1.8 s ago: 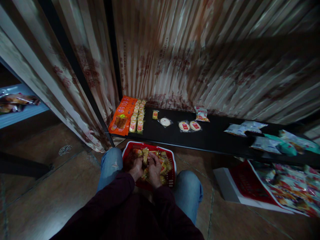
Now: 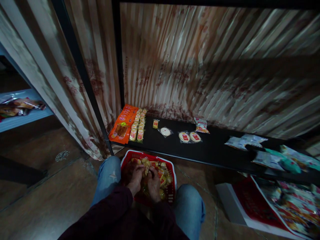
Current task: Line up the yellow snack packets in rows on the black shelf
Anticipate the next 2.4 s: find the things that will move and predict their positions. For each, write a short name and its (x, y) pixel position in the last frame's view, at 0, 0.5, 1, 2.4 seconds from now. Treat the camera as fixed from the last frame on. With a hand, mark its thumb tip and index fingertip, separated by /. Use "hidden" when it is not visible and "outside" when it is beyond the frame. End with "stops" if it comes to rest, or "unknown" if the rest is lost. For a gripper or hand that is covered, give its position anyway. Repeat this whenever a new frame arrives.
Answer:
yellow snack packet with red label: (146, 167) (149, 163) (151, 158) (153, 129)
left hand: (146, 169)/(143, 167) (147, 164)/(147, 165) (149, 163)/(151, 161) (152, 136)/(154, 133)
right hand: (150, 171)/(149, 168) (150, 167)/(149, 165) (151, 163)/(150, 162) (154, 132)/(153, 132)

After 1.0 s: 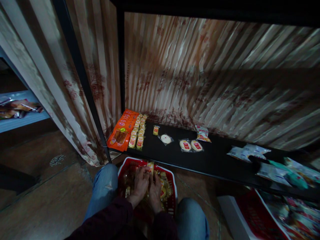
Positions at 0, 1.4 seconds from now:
yellow snack packet with red label: (150, 168) (154, 136)
left hand: (149, 173)/(150, 171) (152, 144)/(155, 140)
right hand: (151, 173)/(149, 171) (154, 139)/(153, 139)

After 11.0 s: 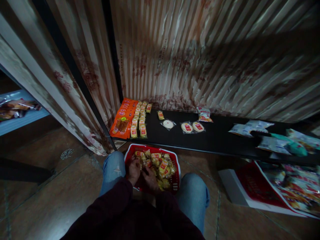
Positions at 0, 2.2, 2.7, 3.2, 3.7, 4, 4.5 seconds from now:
left hand: (138, 165)/(140, 161) (146, 166)/(145, 162) (146, 165)/(145, 162) (144, 167)/(142, 163) (146, 168)/(146, 165) (146, 169)/(145, 165) (147, 171)/(145, 164)

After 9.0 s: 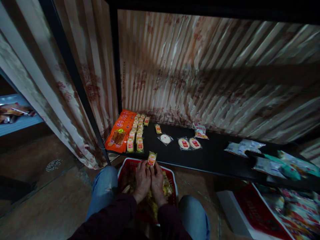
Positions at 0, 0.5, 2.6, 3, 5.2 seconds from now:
yellow snack packet with red label: (151, 159) (155, 147) hidden hidden (146, 125)
left hand: (148, 169)/(150, 163) (153, 154)/(154, 149) unknown
right hand: (152, 166)/(151, 161) (155, 153)/(155, 149) unknown

